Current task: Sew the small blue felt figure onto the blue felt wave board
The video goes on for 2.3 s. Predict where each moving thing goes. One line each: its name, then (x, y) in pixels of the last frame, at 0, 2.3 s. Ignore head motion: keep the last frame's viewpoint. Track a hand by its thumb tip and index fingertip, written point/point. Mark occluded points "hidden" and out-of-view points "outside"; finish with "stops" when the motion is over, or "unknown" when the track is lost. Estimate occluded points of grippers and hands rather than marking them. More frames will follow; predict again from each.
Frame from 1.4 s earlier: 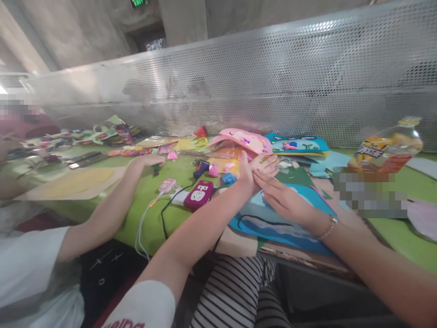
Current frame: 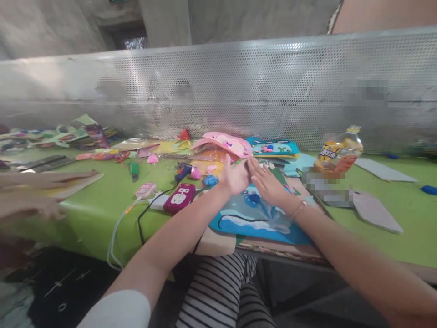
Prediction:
left hand: (228, 155)/(254, 157) (230, 159)/(244, 152)
right hand: (247, 186)/(240, 166) (225, 158)/(218, 144)

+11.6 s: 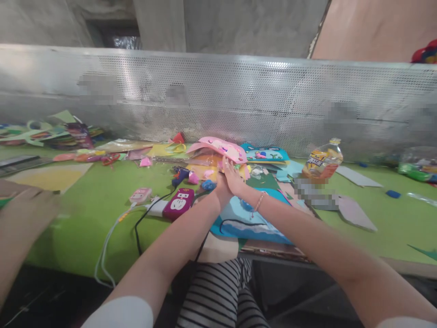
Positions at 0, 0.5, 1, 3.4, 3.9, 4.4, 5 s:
left hand: (229, 172)/(232, 158) (220, 163)/(233, 152) (221, 161)/(233, 151) unknown
right hand: (223, 167)/(222, 157) (223, 164)/(222, 148) (228, 153)/(229, 140) (217, 170)/(215, 162) (220, 166)/(217, 159) (225, 163)/(221, 158) (232, 152)/(231, 143)

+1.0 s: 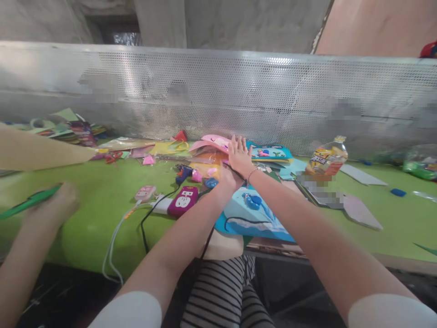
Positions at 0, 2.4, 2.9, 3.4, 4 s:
right hand: (231, 151)/(233, 137) (220, 168)/(218, 159) (224, 163)/(221, 157) (228, 161)/(224, 156) (235, 149)/(234, 141)

